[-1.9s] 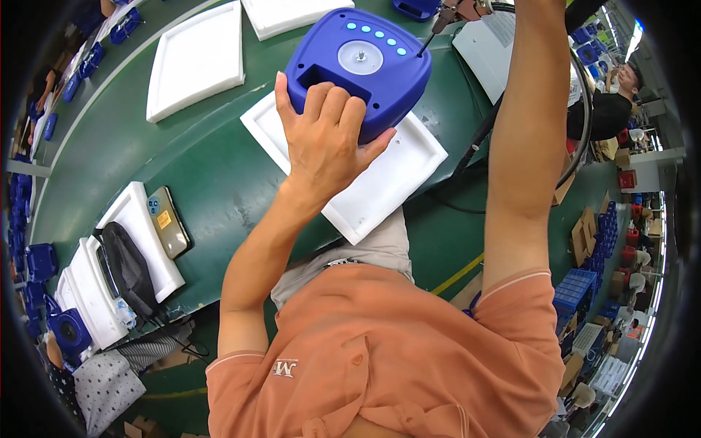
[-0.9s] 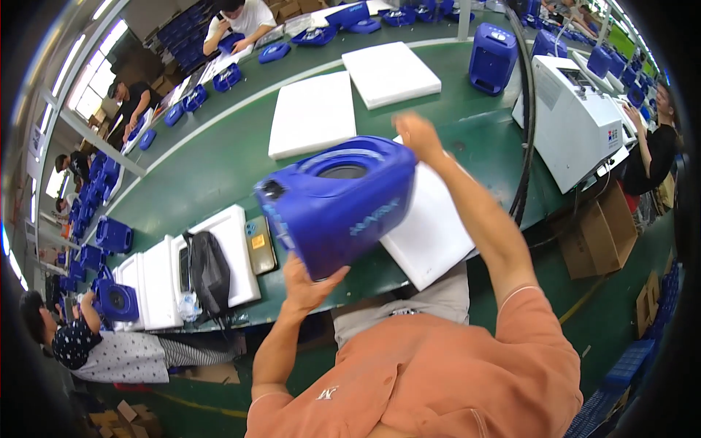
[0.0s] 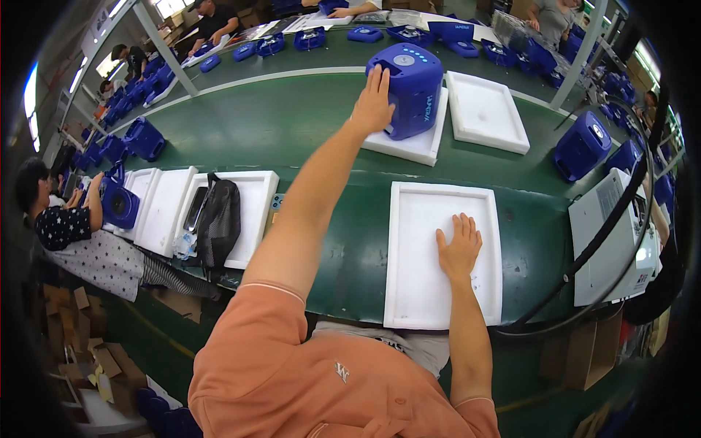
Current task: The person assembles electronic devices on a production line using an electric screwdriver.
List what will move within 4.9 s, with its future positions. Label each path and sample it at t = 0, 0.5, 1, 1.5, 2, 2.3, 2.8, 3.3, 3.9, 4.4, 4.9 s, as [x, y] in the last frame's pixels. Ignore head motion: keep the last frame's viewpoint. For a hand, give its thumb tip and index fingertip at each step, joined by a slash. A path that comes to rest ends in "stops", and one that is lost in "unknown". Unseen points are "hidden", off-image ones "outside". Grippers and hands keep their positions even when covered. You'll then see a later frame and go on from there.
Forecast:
left hand: [396, 107]/[385, 76] [362, 181]/[353, 167] [360, 182]/[352, 169] [358, 183]/[351, 171] [357, 182]/[350, 171] [357, 183]/[350, 172] [355, 178]/[348, 186] [343, 79]/[365, 21] [377, 141]/[396, 73] [318, 46]/outside [470, 295]/[496, 265]
right hand: [440, 232]/[456, 217] [443, 194]/[449, 190] [444, 196]/[442, 200] [439, 201]/[438, 204] [437, 201]/[436, 203] [436, 201]/[435, 204] [433, 200]/[433, 201] [431, 198]/[432, 198] [438, 190]/[438, 191] [435, 208]/[436, 213] [445, 201]/[447, 202]

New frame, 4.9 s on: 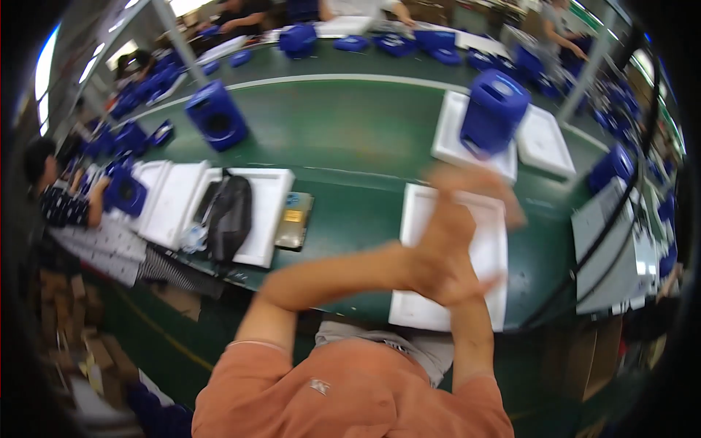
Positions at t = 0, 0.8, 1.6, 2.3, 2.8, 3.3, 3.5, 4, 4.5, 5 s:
blue portable speaker: [216, 115] [216, 115] [229, 117] [486, 202] [483, 211] [478, 215] [482, 219] [479, 216] [479, 213] [481, 220]
electric screwdriver: hidden hidden hidden hidden [601, 49] [594, 75] [565, 84] [493, 80] [447, 95] [533, 87]
left hand: [477, 290]/[502, 258] [436, 231]/[449, 201] [214, 115]/[220, 118] [487, 210]/[482, 212] [468, 259]/[474, 253] [471, 176]/[455, 150] [469, 192]/[444, 164] [475, 194]/[452, 167] [476, 197]/[443, 166] [478, 199]/[439, 164]
right hand: [450, 208]/[451, 209] [347, 188]/[351, 183] [327, 211]/[333, 214] [531, 185]/[506, 172] [602, 16]/[631, 41] unknown

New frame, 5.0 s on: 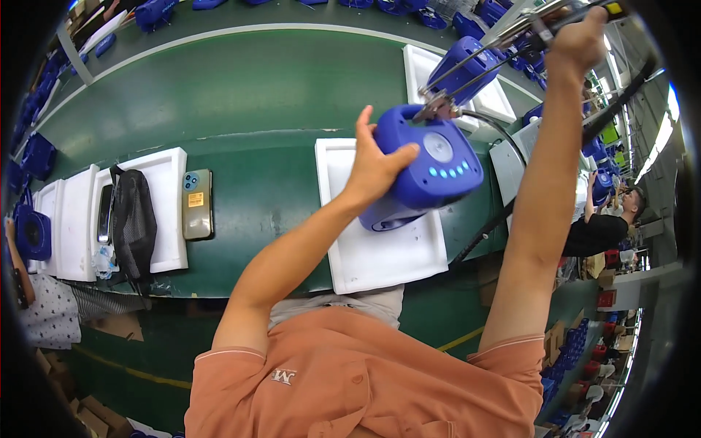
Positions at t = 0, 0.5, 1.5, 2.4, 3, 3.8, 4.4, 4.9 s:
electric screwdriver: [520, 38] [521, 46] [520, 56] [515, 64] [540, 68] [522, 71] [498, 75] [514, 82]
left hand: [419, 145]/[363, 109] [398, 116]/[393, 100] [402, 119]/[396, 102] [406, 119]/[398, 104] [414, 124]/[404, 104] [402, 162]/[371, 135] [400, 161]/[370, 129] [421, 213]/[416, 189]
right hand: [601, 7]/outside outside [589, 13]/[574, 16] [581, 20]/[567, 18] unknown

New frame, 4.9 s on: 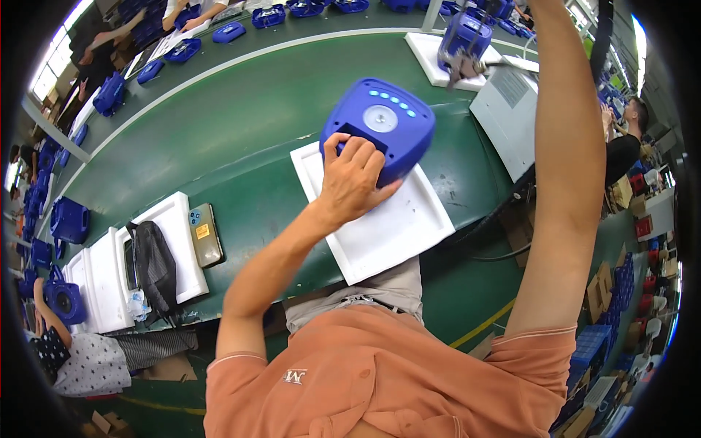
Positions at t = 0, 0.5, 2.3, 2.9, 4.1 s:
blue portable speaker: [379, 129] [374, 131] [238, 128] [174, 112] [244, 78]
blue portable speaker: [69, 220] [69, 220] [69, 220] [69, 220] [128, 144]
electric screwdriver: [442, 28] [463, 30] hidden hidden hidden
left hand: [396, 185]/[380, 163] [401, 180]/[383, 167] [299, 178]/[268, 172] [232, 101]/[210, 80] [103, 144]/[92, 120]

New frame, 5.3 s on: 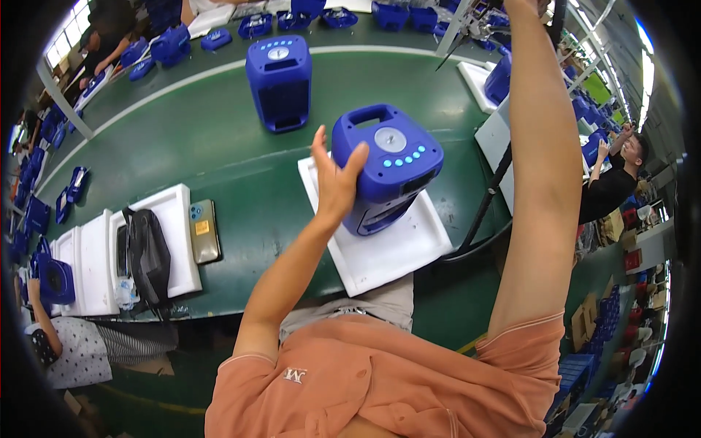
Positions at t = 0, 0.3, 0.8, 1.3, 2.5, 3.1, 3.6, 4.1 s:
blue portable speaker: [386, 168] [402, 166] [397, 161] [396, 162] [401, 170] [400, 167] [401, 156] [408, 156]
electric screwdriver: [480, 15] [480, 29] [450, 34] [431, 38] [464, 53] [444, 65] [472, 66] [462, 48]
left hand: [363, 146]/[320, 128] [386, 142]/[355, 116] [387, 140]/[355, 115] [385, 142]/[347, 116] [375, 128]/[364, 122] [379, 125]/[373, 121] [394, 162]/[358, 130] [397, 166]/[362, 129]

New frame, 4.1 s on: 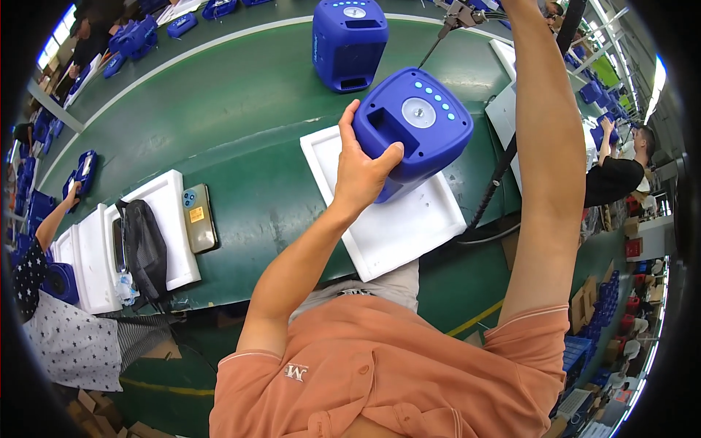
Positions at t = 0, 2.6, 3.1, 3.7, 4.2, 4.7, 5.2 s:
blue portable speaker: [411, 131] [434, 136] [428, 180] [337, 178] [322, 36] [337, 31] [331, 31]
electric screwdriver: [462, 11] hidden [510, 54] outside stops
left hand: [400, 144]/[356, 102] [447, 188]/[434, 171] [394, 235]/[374, 220] [301, 239]/[284, 212] [292, 37]/[270, 47] [334, 52]/[317, 21] [280, 131]/[267, 122]

